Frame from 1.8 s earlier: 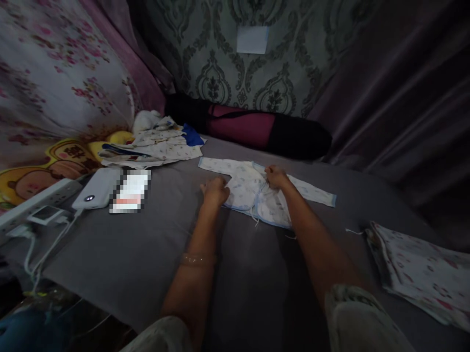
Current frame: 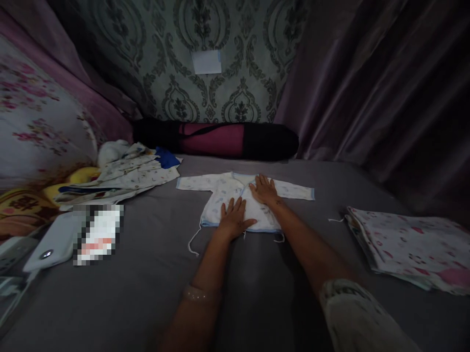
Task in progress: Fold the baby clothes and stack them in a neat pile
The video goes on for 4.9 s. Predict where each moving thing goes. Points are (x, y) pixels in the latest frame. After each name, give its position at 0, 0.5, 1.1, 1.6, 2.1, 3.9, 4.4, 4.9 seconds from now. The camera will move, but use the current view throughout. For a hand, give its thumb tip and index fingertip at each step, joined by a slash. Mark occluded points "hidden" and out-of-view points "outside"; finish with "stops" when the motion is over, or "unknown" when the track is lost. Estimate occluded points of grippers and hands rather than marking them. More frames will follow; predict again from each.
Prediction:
left hand: (256, 219)/(245, 201) (248, 208)/(240, 195) (247, 214)/(237, 201) (229, 209)/(221, 197) (224, 202)/(220, 193) (268, 194)/(269, 185) (276, 198)/(272, 182) unknown
right hand: (251, 184)/(256, 177) (255, 191)/(258, 181) (252, 206)/(254, 198) (227, 191)/(231, 183) (239, 190)/(241, 179) (305, 190)/(306, 190) (303, 173)/(296, 174) (279, 168)/(275, 169)

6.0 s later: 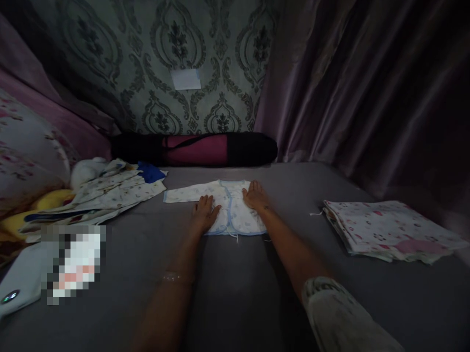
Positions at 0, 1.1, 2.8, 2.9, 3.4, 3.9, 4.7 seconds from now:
right hand: (244, 189)/(252, 183) (223, 191)/(229, 182) (201, 192)/(205, 184) (208, 184)/(209, 180) (246, 181)/(234, 185) (237, 189)/(236, 184) (227, 194)/(226, 186)

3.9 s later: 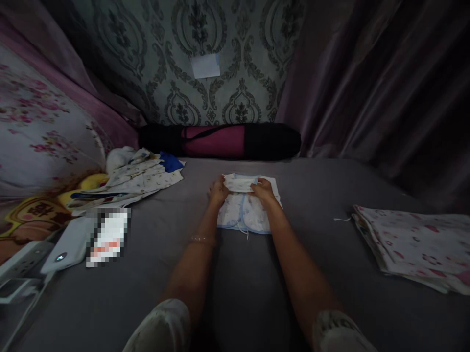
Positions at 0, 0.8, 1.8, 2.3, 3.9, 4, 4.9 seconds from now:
right hand: (251, 185)/(251, 179) (241, 189)/(241, 180) (250, 186)/(254, 180) (241, 216)/(242, 202) unknown

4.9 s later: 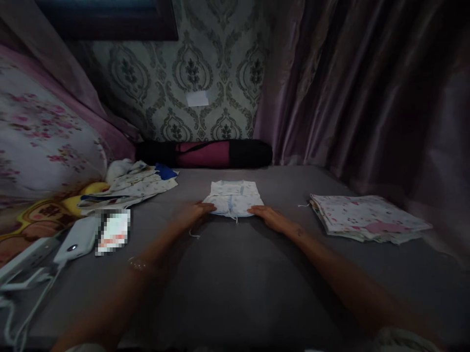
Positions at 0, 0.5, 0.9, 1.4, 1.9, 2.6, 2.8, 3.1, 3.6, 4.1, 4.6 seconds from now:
left hand: (203, 218)/(216, 212) (208, 196)/(212, 193) (211, 188)/(215, 182) (210, 187)/(209, 186) (228, 190)/(228, 185) (229, 194)/(227, 188) (228, 193)/(226, 187) (228, 194)/(224, 188) (224, 192)/(220, 185) (220, 193)/(217, 188) (217, 194)/(217, 189)
right hand: (266, 220)/(248, 212) (261, 201)/(248, 195) (254, 187)/(248, 183) (257, 188)/(258, 184) (234, 190)/(233, 182) (231, 194)/(229, 188) (232, 192)/(232, 185) (235, 192)/(236, 187) (241, 189)/(243, 184) (247, 191)/(250, 186) (240, 191)/(241, 186)

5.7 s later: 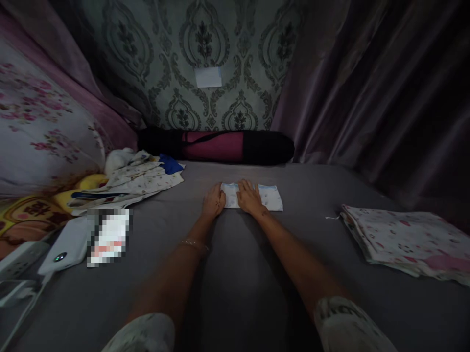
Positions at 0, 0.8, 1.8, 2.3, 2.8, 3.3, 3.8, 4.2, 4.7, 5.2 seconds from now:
white baby shirt with blue trim: (250, 197) (249, 197) (249, 197) (247, 196) (247, 197) (248, 193) (251, 195) (250, 208) stops
left hand: (222, 192)/(222, 184) (212, 184)/(214, 181) (234, 198)/(232, 189) (238, 193)/(233, 187) (229, 188)/(229, 184) (227, 181)/(227, 177) (220, 194)/(228, 192) (213, 221)/(228, 216) (245, 205)/(248, 195) (245, 207)/(245, 197)
right hand: (238, 192)/(239, 182) (221, 191)/(224, 183) (238, 197)/(237, 189) (258, 194)/(257, 186) (266, 190)/(260, 185) (270, 186)/(267, 185) (281, 198)/(271, 198) (285, 223)/(270, 220) (247, 206)/(245, 195) unknown

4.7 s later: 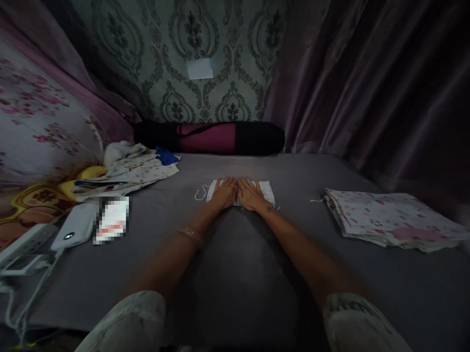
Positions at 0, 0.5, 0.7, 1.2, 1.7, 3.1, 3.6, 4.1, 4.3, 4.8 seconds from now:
left hand: (236, 190)/(239, 182) (236, 192)/(236, 184) (236, 192)/(234, 183) (235, 191)/(227, 182) (228, 190)/(225, 182) (215, 193)/(217, 186) (206, 187)/(208, 181) (206, 188)/(208, 180) (206, 187)/(208, 180) (204, 183)/(208, 179)

